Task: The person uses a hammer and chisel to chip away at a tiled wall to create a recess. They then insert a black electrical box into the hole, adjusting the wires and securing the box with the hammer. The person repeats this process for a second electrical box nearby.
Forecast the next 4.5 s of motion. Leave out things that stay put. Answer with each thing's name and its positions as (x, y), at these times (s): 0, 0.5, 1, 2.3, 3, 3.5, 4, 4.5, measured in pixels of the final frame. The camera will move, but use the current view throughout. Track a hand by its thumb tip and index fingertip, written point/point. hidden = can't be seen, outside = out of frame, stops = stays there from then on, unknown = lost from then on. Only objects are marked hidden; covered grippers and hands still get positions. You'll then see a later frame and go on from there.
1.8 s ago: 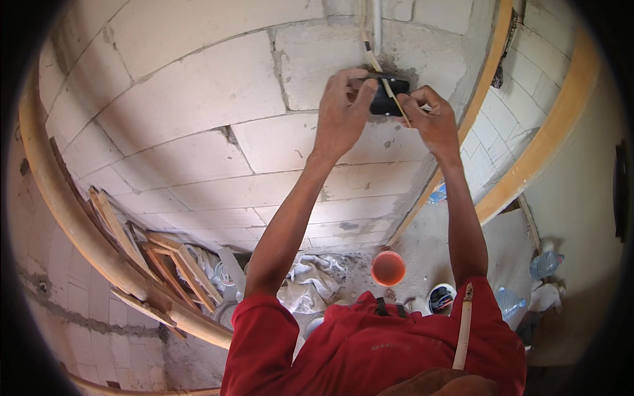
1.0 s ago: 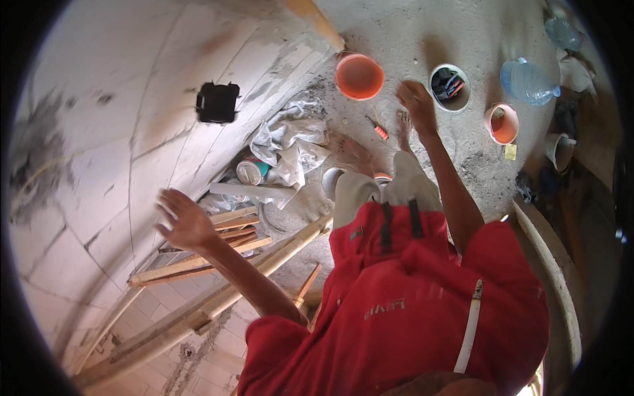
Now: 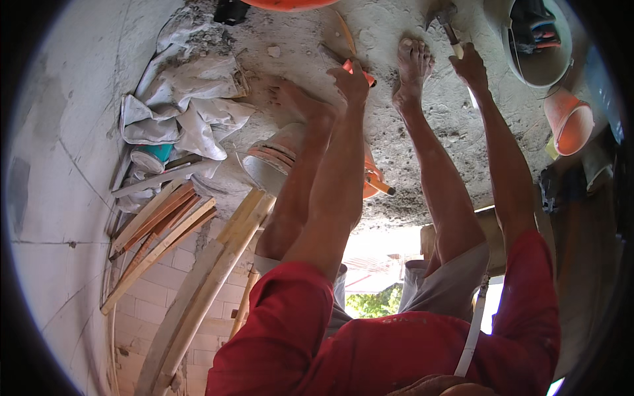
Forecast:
claw hammer: (455, 42) (488, 279) hidden hidden hidden hidden hidden hidden
orange-handled chisel: (353, 67) outside hidden hidden hidden hidden hidden hidden
left hand: (356, 59)/(337, 67) outside unknown
right hand: (452, 56)/(466, 47) (457, 276)/(483, 273) unknown

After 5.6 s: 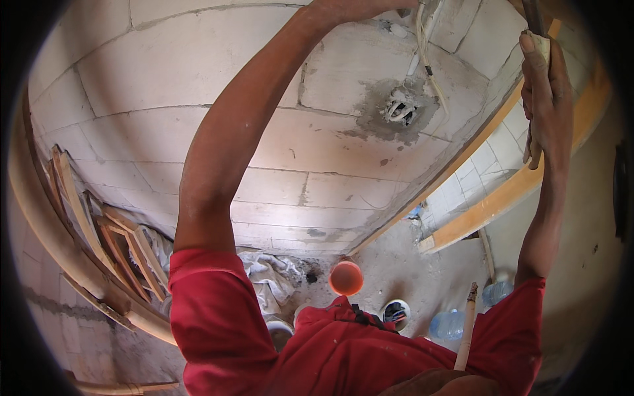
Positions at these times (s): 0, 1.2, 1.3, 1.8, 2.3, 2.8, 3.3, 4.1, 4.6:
black electrical box: (311, 277) (311, 277) (311, 277) (311, 277) (311, 277) (311, 279) (368, 289) (439, 215) (416, 255)
claw hammer: (538, 49) (550, 104) (534, 127) (370, 303) (365, 328) (364, 331) hidden hidden hidden
orange-handled chisel: hidden (326, 35) (328, 97) (369, 295) (364, 322) (366, 328) (365, 322) stops
white cable with yellow wire: (431, 77) (431, 77) (431, 77) hidden hidden hidden hidden (422, 133) (402, 167)
left hand: outside (324, 33)/(321, 31) (333, 94)/(326, 85) (361, 299)/(356, 305) (316, 329)/(304, 322) (312, 284)/(308, 271) (362, 300)/(374, 279) (391, 189)/(381, 185) (418, 212)/(419, 214)
right hand: (528, 40)/(524, 47) (539, 113)/(531, 109) (516, 152)/(513, 151) (369, 312)/(364, 309) (363, 332)/(368, 328) (360, 337)/(368, 330) (371, 294)/(367, 282) (439, 229)/(450, 210) (416, 270)/(424, 251)

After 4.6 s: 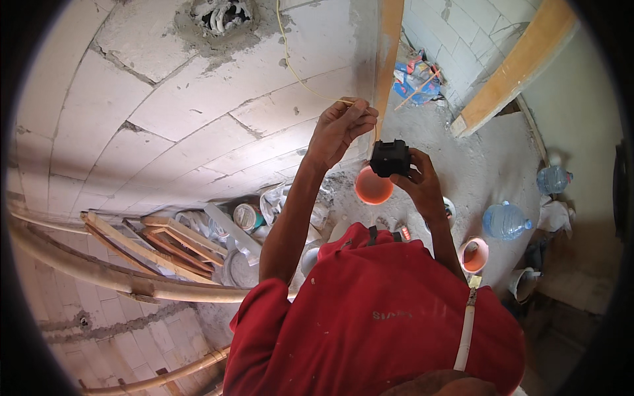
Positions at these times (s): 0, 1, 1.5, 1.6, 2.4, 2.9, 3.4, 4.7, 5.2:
black electrical box: (390, 158) (350, 144) (342, 135) (338, 136) (296, 67) (255, 24) (247, 23) (173, 26) outside
white cable with yellow wire: (290, 61) (285, 61) (307, 76) (300, 67) (283, 11) outside outside (178, 39) (166, 19)
left hand: (358, 103)/(366, 104) (336, 116)/(342, 125) (313, 131)/(313, 134) (311, 138)/(311, 138) (340, 209)/(327, 186) (326, 214)/(327, 201) (332, 214)/(334, 203) (164, 53)/(201, 47) (173, 18)/(209, 12)
right hand: (394, 179)/(406, 150) (358, 165)/(368, 134) (341, 148)/(359, 122) (338, 147)/(355, 124) (316, 71)/(323, 55) (266, 28)/(286, 1) (258, 28)/(277, 0) (174, 21)/(211, 2) outside

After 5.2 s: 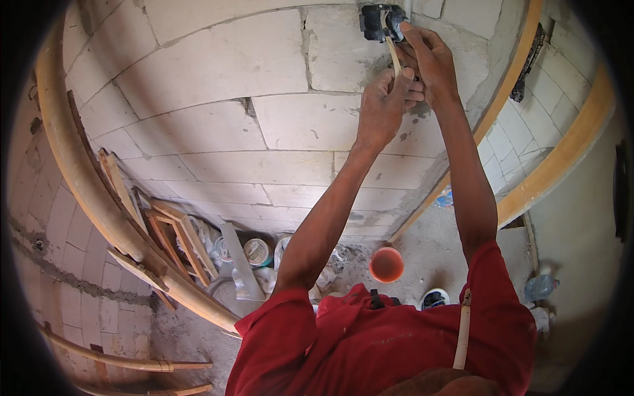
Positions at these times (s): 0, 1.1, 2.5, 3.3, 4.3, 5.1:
black electrical box: (382, 23) outside outside stops
left hand: (411, 69)/(417, 81) (376, 6)/(369, 3) outside outside outside outside
right hand: (407, 28)/(406, 33) (407, 11)/(411, 5) (405, 1)/outside (403, 9)/outside (404, 12)/outside outside

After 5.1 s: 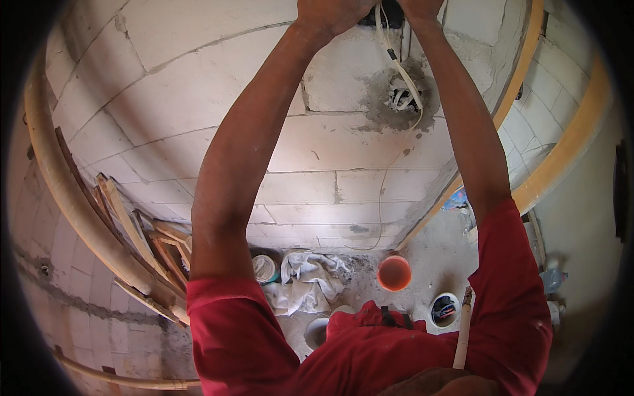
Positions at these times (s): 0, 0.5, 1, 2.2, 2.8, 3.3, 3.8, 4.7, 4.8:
black electrical box: (381, 14) (373, 15) (379, 10) (363, 8) (362, 9) (357, 7) (357, 7) (377, 1) outside
white cable with yellow wire: (401, 71) (401, 71) (379, 17) (392, 23) (410, 65) stops
left hand: outside outside outside outside outside (394, 12)/outside (389, 14)/outside (401, 8)/outside (401, 6)/outside
right hand: outside outside (381, 36)/(381, 30) (396, 20)/(392, 20) (455, 45)/(459, 33) (478, 57)/(482, 50) (490, 65)/(495, 60) (478, 57)/(477, 52) (477, 56)/(477, 52)

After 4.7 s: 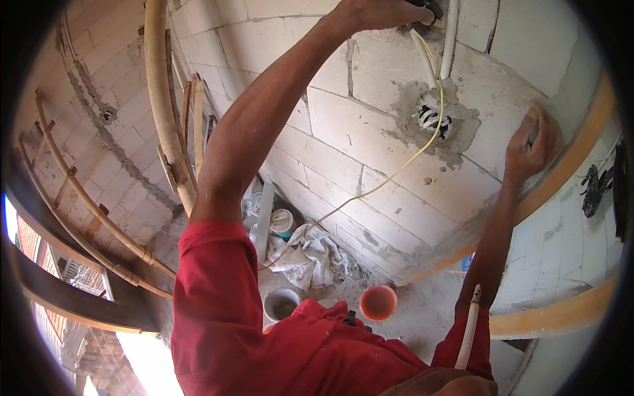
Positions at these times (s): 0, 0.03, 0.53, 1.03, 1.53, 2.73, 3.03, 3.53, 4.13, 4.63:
black electrical box: (426, 12) (425, 10) (411, 54) (319, 217) (323, 311) (336, 325) (336, 325) hidden hidden hidden
claw hammer: hidden hidden hidden (345, 364) (345, 364) (365, 344) (406, 332) (414, 327) (440, 284) (481, 216)
orange-handled chisel: hidden hidden hidden (357, 353) (357, 353) (365, 332) (395, 295) hidden hidden hidden
left hand: (433, 18)/(426, 3) (432, 16)/(426, 7) (423, 56)/(408, 37) (305, 217)/(317, 193) (322, 299)/(323, 306) (366, 335)/(366, 339) (395, 301)/(402, 292) outside (443, 13)/outside (462, 18)/outside
right hand: (534, 109)/(535, 104) (534, 108)/(535, 103) (531, 106)/(536, 101) (515, 243)/(527, 231) (341, 358)/(340, 360) (356, 343)/(355, 339) (395, 326)/(406, 320) (408, 314)/(413, 314) (423, 289)/(449, 276) (458, 229)/(507, 198)

